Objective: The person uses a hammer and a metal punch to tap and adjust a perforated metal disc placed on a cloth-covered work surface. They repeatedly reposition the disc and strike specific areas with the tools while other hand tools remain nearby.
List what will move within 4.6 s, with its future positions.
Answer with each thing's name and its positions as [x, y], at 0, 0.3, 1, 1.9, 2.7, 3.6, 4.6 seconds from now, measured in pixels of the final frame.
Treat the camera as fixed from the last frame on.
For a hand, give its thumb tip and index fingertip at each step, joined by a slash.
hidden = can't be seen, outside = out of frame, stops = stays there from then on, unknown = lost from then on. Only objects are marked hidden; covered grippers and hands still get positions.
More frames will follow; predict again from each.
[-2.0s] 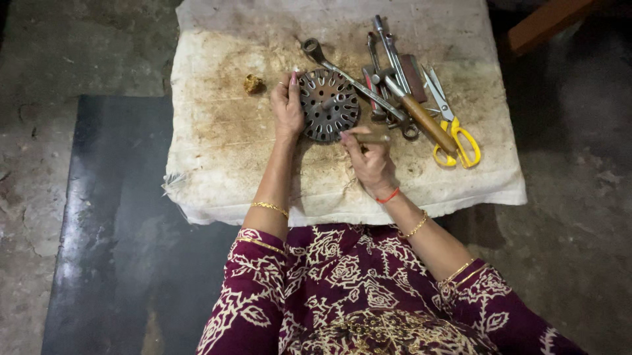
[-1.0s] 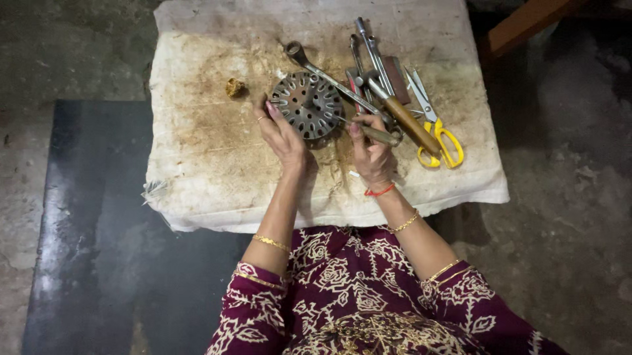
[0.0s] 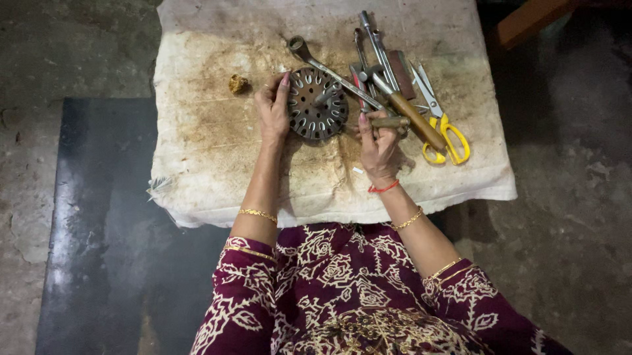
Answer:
punch with wooden handle and thin metal tip: [381, 122] [380, 122] [379, 123] [376, 125] [373, 124] [366, 124] [380, 126]
right hand: [362, 115]/[361, 123] [361, 116]/[360, 123] [361, 117]/[359, 126] [357, 119]/[359, 131] [351, 121]/[351, 125] [346, 124]/[350, 129] [355, 123]/[353, 129]

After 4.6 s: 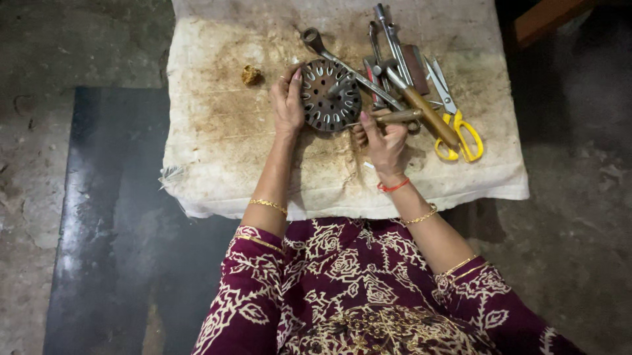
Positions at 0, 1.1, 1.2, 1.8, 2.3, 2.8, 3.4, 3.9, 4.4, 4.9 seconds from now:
punch with wooden handle and thin metal tip: [389, 118] [384, 120] [384, 120] [375, 123] [367, 127] [377, 116] [373, 94] [402, 108] [390, 111] [387, 114]
left hand: [296, 75]/[302, 66] [297, 73]/[299, 62] [296, 73]/[298, 61] [295, 74]/[299, 62] [293, 76]/[299, 62] [293, 74]/[298, 62] [294, 76]/[298, 62] [280, 69]/[284, 88] [295, 66]/[299, 64] [295, 64]/[301, 63]
right hand: [363, 115]/[361, 121] [357, 117]/[360, 121] [356, 118]/[359, 122] [349, 121]/[352, 123] [344, 125]/[346, 126] [349, 116]/[350, 122] [351, 103]/[354, 116] [378, 103]/[374, 106] [366, 110]/[364, 117] [360, 112]/[363, 115]

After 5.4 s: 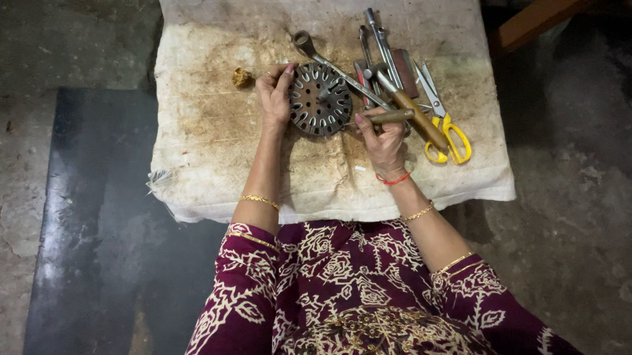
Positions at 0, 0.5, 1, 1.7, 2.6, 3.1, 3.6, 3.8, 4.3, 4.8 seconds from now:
punch with wooden handle and thin metal tip: [383, 117] [380, 119] [375, 121] [366, 129] [369, 126] [386, 120] stops
right hand: [357, 116]/[358, 121] [352, 120]/[355, 121] [351, 121]/[352, 125] [344, 127]/[346, 129] [346, 123]/[346, 129] [366, 118]/[360, 118] [362, 116]/[361, 119] [363, 115]/[362, 119] [360, 116]/[360, 127] [358, 117]/[362, 124]

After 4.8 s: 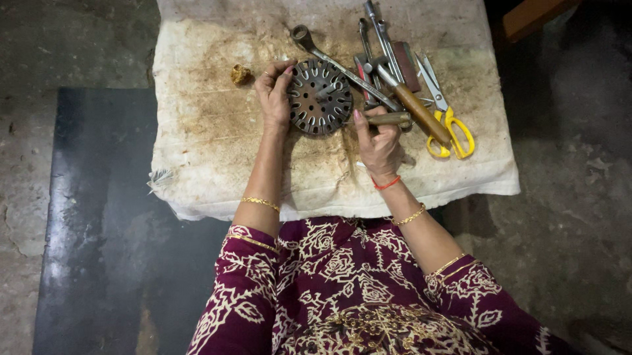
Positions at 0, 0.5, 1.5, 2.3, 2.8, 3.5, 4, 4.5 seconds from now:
punch with wooden handle and thin metal tip: [382, 118] [375, 121] [358, 130] [394, 118] [388, 122] [391, 114] stops
left hand: [289, 71]/[294, 64] [289, 69]/[293, 64] [289, 72]/[293, 61] [285, 70]/[290, 64] [279, 84]/[280, 71] [287, 74]/[296, 71] [291, 69]/[299, 62] [294, 71]/[301, 63]
right hand: [357, 115]/[361, 122] [350, 117]/[355, 125] [338, 126]/[345, 128] [375, 113]/[368, 116] [368, 114]/[362, 118] [376, 111]/[370, 114] [374, 111]/[374, 113] [370, 109]/[370, 112]

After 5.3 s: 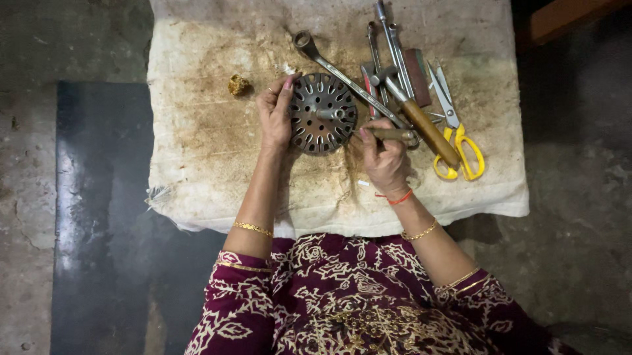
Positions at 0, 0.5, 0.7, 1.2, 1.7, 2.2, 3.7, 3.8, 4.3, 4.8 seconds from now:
punch with wooden handle and thin metal tip: [386, 133] [374, 133] [377, 135] [384, 123] [384, 127] [388, 136] [371, 140] [370, 142] [360, 157] [354, 155]
right hand: [363, 130]/[364, 134] [352, 130]/[356, 129] [356, 131]/[358, 131] [361, 124]/[358, 126] [361, 126]/[357, 128] [364, 134]/[359, 136] [348, 141]/[353, 148] [348, 138]/[351, 149] [341, 147]/[344, 151] [337, 145]/[343, 153]

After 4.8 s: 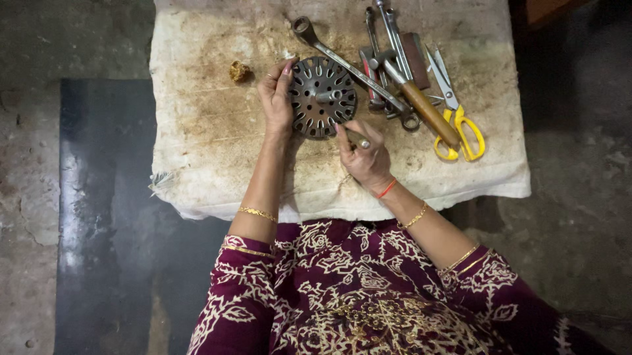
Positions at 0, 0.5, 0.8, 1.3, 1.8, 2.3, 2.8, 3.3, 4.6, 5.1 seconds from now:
punch with wooden handle and thin metal tip: [354, 137] [388, 122] [389, 122] [387, 122] [388, 122] [368, 127] [367, 124] [377, 110] [394, 105] [382, 112]
left hand: [287, 70]/[293, 60] [282, 69]/[291, 59] [285, 68]/[294, 59] [286, 72]/[294, 59] [286, 70]/[294, 59] [288, 67]/[297, 58] [288, 66]/[297, 55] [289, 61]/[297, 52] [275, 77]/[275, 60] [271, 57]/[281, 54]
right hand: [337, 127]/[343, 135] [361, 116]/[357, 121] [367, 114]/[363, 120] [365, 115]/[360, 123] [362, 118]/[359, 124] [348, 124]/[353, 129] [345, 116]/[349, 122] [354, 108]/[352, 112] [377, 102]/[369, 103] [356, 110]/[357, 116]

